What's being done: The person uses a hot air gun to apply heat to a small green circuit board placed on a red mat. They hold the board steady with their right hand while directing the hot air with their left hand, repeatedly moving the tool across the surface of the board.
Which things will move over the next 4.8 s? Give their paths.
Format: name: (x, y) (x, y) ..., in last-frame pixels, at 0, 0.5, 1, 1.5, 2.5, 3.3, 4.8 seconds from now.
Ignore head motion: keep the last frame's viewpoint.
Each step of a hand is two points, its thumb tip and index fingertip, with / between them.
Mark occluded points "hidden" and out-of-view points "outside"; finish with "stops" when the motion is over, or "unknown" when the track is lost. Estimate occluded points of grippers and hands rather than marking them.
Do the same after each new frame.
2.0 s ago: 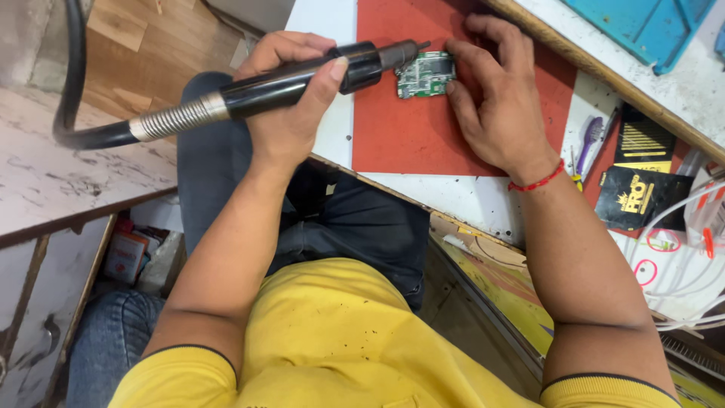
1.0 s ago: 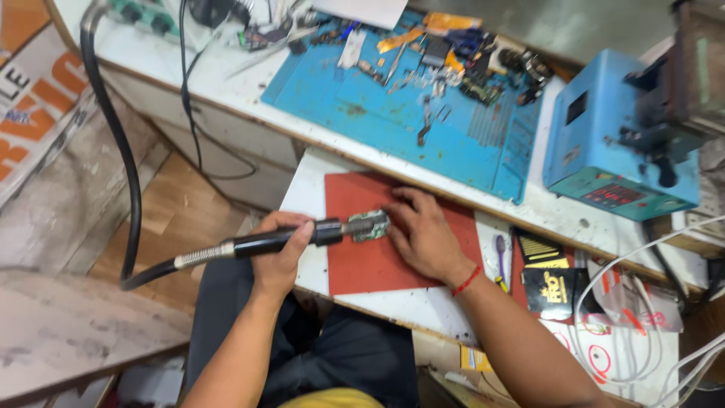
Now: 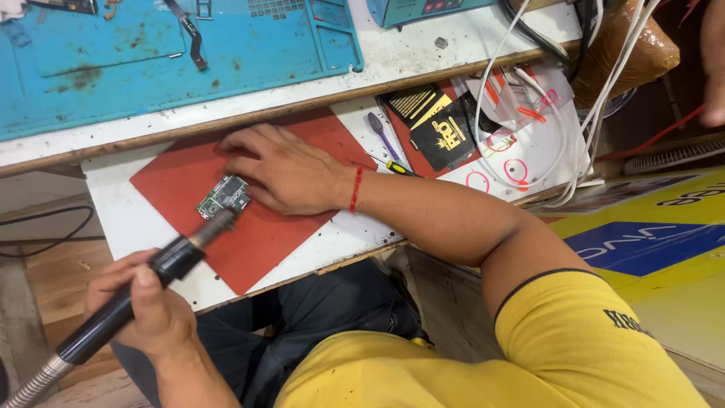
black hot air gun: (127, 301) (130, 296) (114, 289) (113, 292) (121, 288) (116, 283) (132, 284)
small green circuit board: (224, 198) (224, 194) (227, 190) (220, 201) (216, 177) (218, 184) (213, 188)
left hand: (138, 270)/(129, 274) (139, 263)/(126, 263) (136, 249)/(121, 244) (143, 258)/(135, 258) (128, 255)/(123, 259) (146, 253)/(134, 252) (150, 248)/(139, 248)
right hand: (250, 195)/(228, 170) (248, 189)/(226, 166) (253, 181)/(229, 156) (250, 188)/(225, 173) (245, 183)/(218, 156) (248, 176)/(221, 157) (248, 179)/(222, 164)

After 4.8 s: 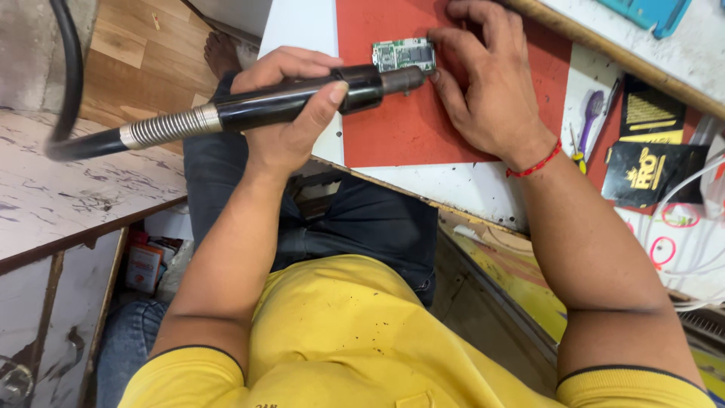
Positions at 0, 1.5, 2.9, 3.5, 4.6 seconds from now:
black hot air gun: (289, 101) (272, 78) (275, 85) (279, 90) (273, 99)
right hand: (441, 75)/(438, 41) (440, 71)/(444, 35) (446, 68)/(445, 27) (444, 73)/(437, 36) (440, 75)/(435, 41)

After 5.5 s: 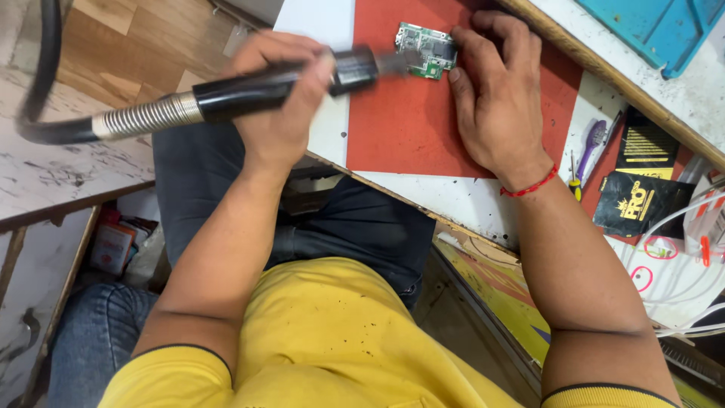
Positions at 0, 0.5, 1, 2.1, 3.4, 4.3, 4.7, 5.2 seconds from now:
black hot air gun: (274, 87) (278, 79) (276, 80) (287, 88) (278, 95) (284, 105) (284, 93) (286, 107)
small green circuit board: (426, 51) (414, 67) (420, 61) (420, 66) hidden (431, 70) (433, 73) (449, 90)
left hand: (325, 62)/(304, 54) (331, 63)/(312, 59) (334, 66)/(314, 59) (338, 74)/(318, 65) (315, 70)/(297, 64) (323, 77)/(305, 70) (325, 78)/(307, 71) (319, 88)/(302, 86)

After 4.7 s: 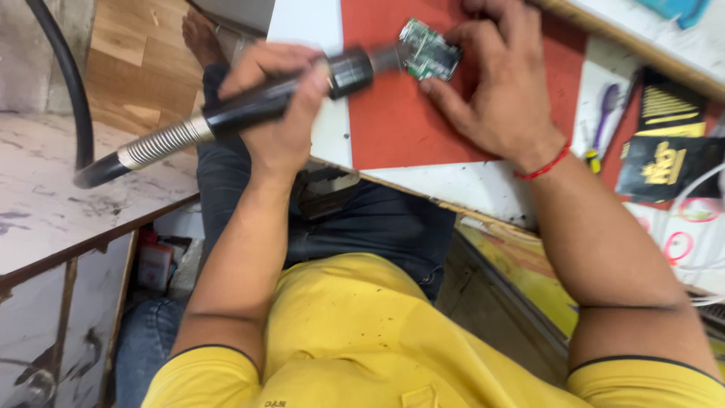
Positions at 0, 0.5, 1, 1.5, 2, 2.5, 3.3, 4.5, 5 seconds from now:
black hot air gun: (279, 97) (283, 111) (270, 117) (273, 112) (277, 108) (275, 105) (270, 91) (266, 84) (268, 95)
small green circuit board: (428, 51) (446, 67) (443, 69) (443, 79) (426, 75) (416, 64) (416, 64) (416, 52) (415, 51)
left hand: (316, 75)/(298, 71) (312, 86)/(296, 86) (302, 93)/(293, 87) (306, 95)/(287, 86) (317, 84)/(301, 82) (316, 86)/(302, 83) (309, 66)/(298, 74) (303, 66)/(296, 61) (304, 64)/(290, 71)
right hand: (433, 85)/(460, 43) (444, 100)/(474, 46) (447, 106)/(466, 45) (452, 114)/(466, 51) (450, 100)/(450, 49) (447, 90)/(444, 47) (457, 75)/(453, 47) (452, 67)/(449, 34) (451, 66)/(447, 31)

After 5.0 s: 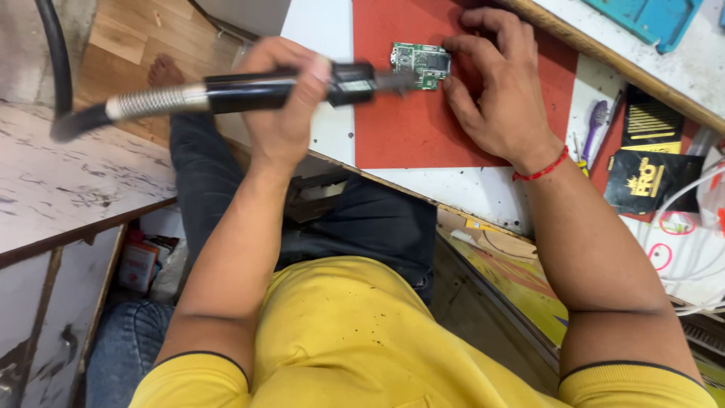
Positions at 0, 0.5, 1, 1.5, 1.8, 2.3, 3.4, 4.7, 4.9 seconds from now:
black hot air gun: (281, 90) (287, 89) (303, 101) (293, 96) (285, 83) (284, 90) (283, 81) (291, 97) (286, 97)
left hand: (319, 63)/(304, 70) (320, 62)/(306, 66) (348, 77)/(328, 73) (338, 73)/(320, 71) (334, 70)/(318, 69) (329, 67)/(306, 65) (326, 67)/(310, 66) (331, 74)/(325, 77) (319, 69)/(313, 77)

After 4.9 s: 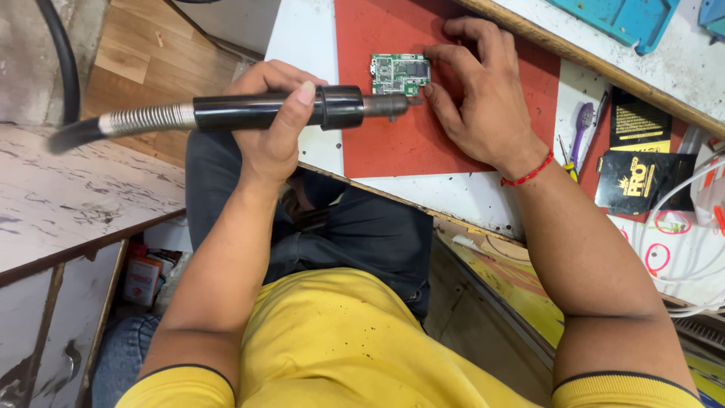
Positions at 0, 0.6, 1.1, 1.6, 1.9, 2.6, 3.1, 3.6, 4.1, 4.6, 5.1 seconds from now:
black hot air gun: (270, 111) (266, 104) (263, 100) (264, 104) (273, 106) (279, 113) (280, 116) (289, 123) (270, 111) (271, 101) (268, 93)
left hand: (300, 83)/(297, 90) (308, 82)/(292, 82) (304, 79)/(286, 77) (304, 83)/(290, 84) (312, 84)/(299, 87) (319, 89)/(300, 86) (321, 92)/(301, 91) (330, 97)/(311, 93) (320, 91)/(298, 89) (319, 88)/(300, 83) (315, 75)/(298, 78)
right hand: (430, 87)/(433, 57) (435, 85)/(436, 57) (435, 87)/(442, 62) (440, 85)/(429, 50) (436, 88)/(429, 54) (438, 85)/(434, 51) (441, 81)/(432, 49) (439, 78)/(430, 47) (438, 74)/(427, 40) (433, 79)/(426, 48) (427, 82)/(428, 54)

